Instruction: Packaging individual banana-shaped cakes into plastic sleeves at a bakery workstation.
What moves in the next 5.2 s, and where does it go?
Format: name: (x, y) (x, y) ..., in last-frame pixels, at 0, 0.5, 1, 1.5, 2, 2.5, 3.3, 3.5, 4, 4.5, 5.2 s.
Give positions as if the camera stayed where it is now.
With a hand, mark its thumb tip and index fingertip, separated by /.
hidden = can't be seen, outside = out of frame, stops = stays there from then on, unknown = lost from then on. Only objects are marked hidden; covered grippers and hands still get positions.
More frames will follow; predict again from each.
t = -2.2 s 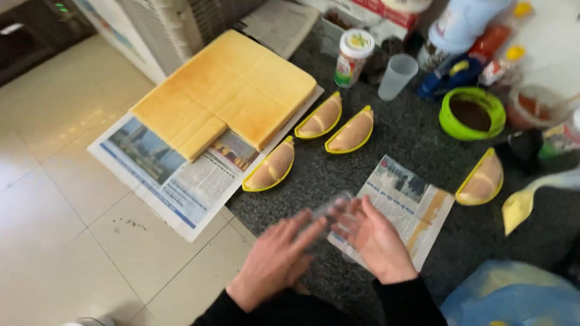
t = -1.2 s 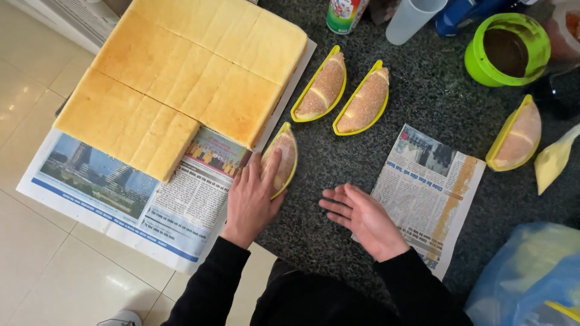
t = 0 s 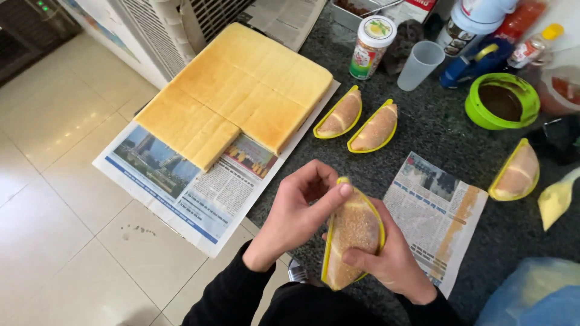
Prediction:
banana-shaped cake in yellow tray: (353, 233) (370, 242) (376, 236) (444, 207) (427, 230) (476, 163) (480, 155) stops
clear plastic lid: (353, 231) (371, 240) (377, 236) (447, 209) (432, 230) (481, 162) hidden hidden hidden hidden hidden
clear plastic lid: hidden hidden hidden hidden hidden (495, 215) (495, 215) (483, 231) outside (538, 179) (484, 163)
left hand: (350, 186)/(338, 191) (360, 177)/(353, 199) (362, 160)/(364, 182) (377, 230)/(379, 245) (425, 246)/(413, 203) (485, 167)/(465, 147) (426, 239)/(420, 222) (405, 239)/(404, 234) (392, 242)/(402, 244) (370, 215)/(374, 218) (355, 205)/(353, 207)
right hand: (342, 254)/(350, 200) (357, 253)/(364, 206) (347, 251)/(361, 207) (461, 210)/(442, 189) (435, 225)/(429, 207) (501, 220)/(491, 216) (467, 239)/(462, 236) (461, 239)/(458, 236) (465, 228)/(446, 228) (436, 210)/(431, 219) (423, 205)/(408, 215)

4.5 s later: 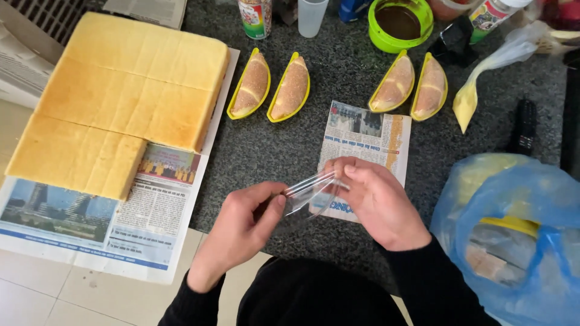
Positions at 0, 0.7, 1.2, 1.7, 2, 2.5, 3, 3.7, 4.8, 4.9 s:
banana-shaped cake in yellow tray: (290, 89) (290, 89) (290, 89) (290, 89) (296, 78) (312, 89) (335, 164) (330, 217) (368, 171) (350, 178)
clear plastic lid: (310, 193) (264, 176) (273, 127) (307, 28) (313, 33) (339, 35) (375, 96) outside (414, 188) (401, 177)
left hand: (283, 199)/(292, 199) (267, 193)/(268, 194) (305, 209)/(295, 162) (309, 108)/(297, 67) (306, 103)/(294, 63) (311, 117)/(307, 71) (348, 224)/(323, 151) (292, 160)/(293, 183) (335, 210)/(326, 181) (343, 203)/(331, 168)
right hand: (346, 169)/(344, 180) (333, 167)/(322, 183) (326, 130)/(314, 138) (352, 118)/(337, 122) (350, 119)/(333, 123) (344, 115)/(336, 116) (321, 178)/(332, 145) (321, 236)/(319, 175) (369, 173)/(359, 152) (350, 179)/(350, 153)

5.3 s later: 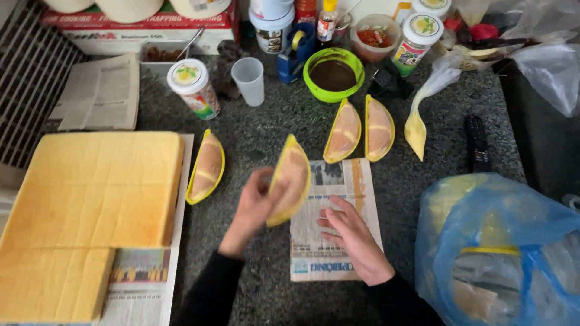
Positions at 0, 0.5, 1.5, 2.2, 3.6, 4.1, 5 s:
banana-shaped cake in yellow tray: (289, 179) (307, 123) (308, 128) stops
clear plastic lid: (289, 179) (307, 123) hidden hidden hidden hidden hidden
stack of clear plastic lids: hidden hidden (457, 258) (457, 258) (527, 281) (519, 303) outside
left hand: (286, 182)/(276, 171) (304, 124)/(295, 126) (382, 296)/(375, 273) (457, 251)/(453, 256) outside outside outside
right hand: (329, 209)/(329, 197) (349, 194)/(343, 189) (476, 302)/(437, 274) outside/(532, 320) outside outside/(572, 301) outside

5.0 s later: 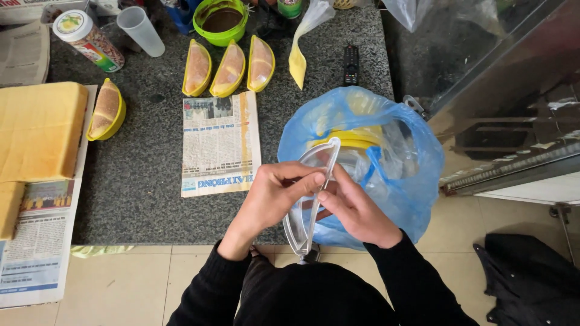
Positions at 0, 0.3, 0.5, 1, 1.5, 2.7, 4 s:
clear plastic lid: (310, 192) (313, 179) (305, 179) (276, 167) (160, 178) (31, 168) (98, 92)
stack of clear plastic lids: (311, 192) (317, 175) (340, 167) (348, 159) stops
left hand: (327, 179)/(329, 171) (315, 173)/(317, 168) (304, 164)/(310, 164) (276, 157)/(289, 162) (170, 165)/(182, 168) (35, 161)/(39, 170) (120, 121)/(86, 83)
right hand: (318, 193)/(310, 155) (319, 180)/(320, 148) (343, 165)/(358, 149) (376, 165)/(368, 165) (220, 151)/(217, 165) (61, 158)/(41, 161) (135, 115)/(131, 123)

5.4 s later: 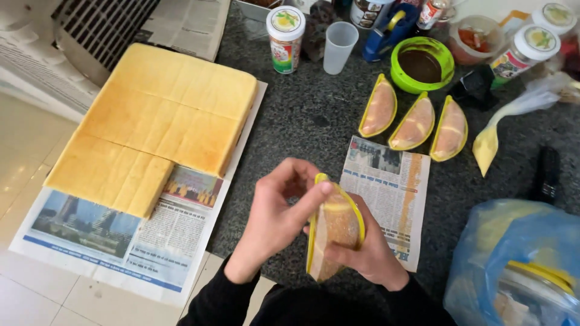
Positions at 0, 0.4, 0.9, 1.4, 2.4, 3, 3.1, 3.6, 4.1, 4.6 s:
banana-shaped cake in yellow tray: (334, 226) (345, 231) (340, 239) (331, 245) (399, 195) (409, 198) (409, 198) (349, 239) (352, 241) (349, 203)
clear plastic lid: (334, 225) (346, 230) (341, 238) (333, 243) (402, 199) (412, 203) (413, 201) (352, 244) (355, 246) (356, 204)
left hand: (327, 185)/(321, 181) (339, 198)/(337, 190) (332, 198)/(325, 202) (321, 180)/(313, 198) (355, 240)/(339, 246) (355, 235)/(352, 247) (349, 238)/(349, 252) (333, 178)/(328, 198) (326, 176)/(327, 199) (351, 226)/(340, 196)
right hand: (327, 249)/(330, 194) (337, 249)/(341, 196) (328, 256)/(332, 206) (322, 257)/(324, 207) (415, 205)/(389, 179) (429, 205)/(401, 181) (424, 208)/(391, 185) (350, 265)/(344, 206) (354, 267)/(344, 209) (357, 203)/(354, 190)

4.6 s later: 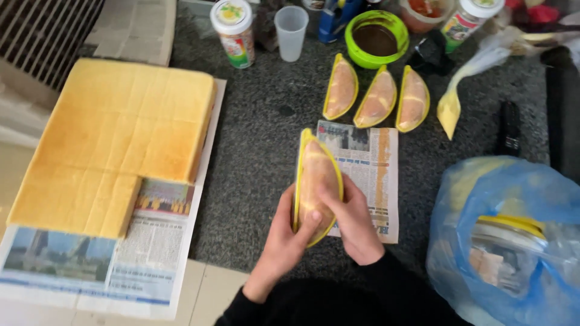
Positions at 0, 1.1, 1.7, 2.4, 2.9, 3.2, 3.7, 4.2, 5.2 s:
banana-shaped cake in yellow tray: (317, 187) (296, 105) stops
clear plastic lid: (317, 187) (301, 95) hidden hidden hidden hidden hidden hidden hidden
small packet of orange labels: (485, 265) (485, 265) (485, 265) (498, 280) (506, 281) (510, 287) (491, 283) (489, 282) (484, 284)
left hand: (315, 210)/(304, 183) (296, 111)/(286, 100) (404, 250)/(405, 215) (484, 305)/(507, 285) (512, 312)/(514, 306) (506, 280)/(498, 268) (480, 269)/(482, 266) (479, 268)/(477, 264) (476, 270)/(475, 265)
right hand: (317, 187)/(317, 174) (342, 176)/(327, 173) (487, 242)/(424, 215) (500, 293)/(511, 281) (505, 269)/(503, 262) (507, 273)/(502, 266) (486, 267)/(486, 264) (488, 263)/(484, 262) (476, 265)/(475, 263)

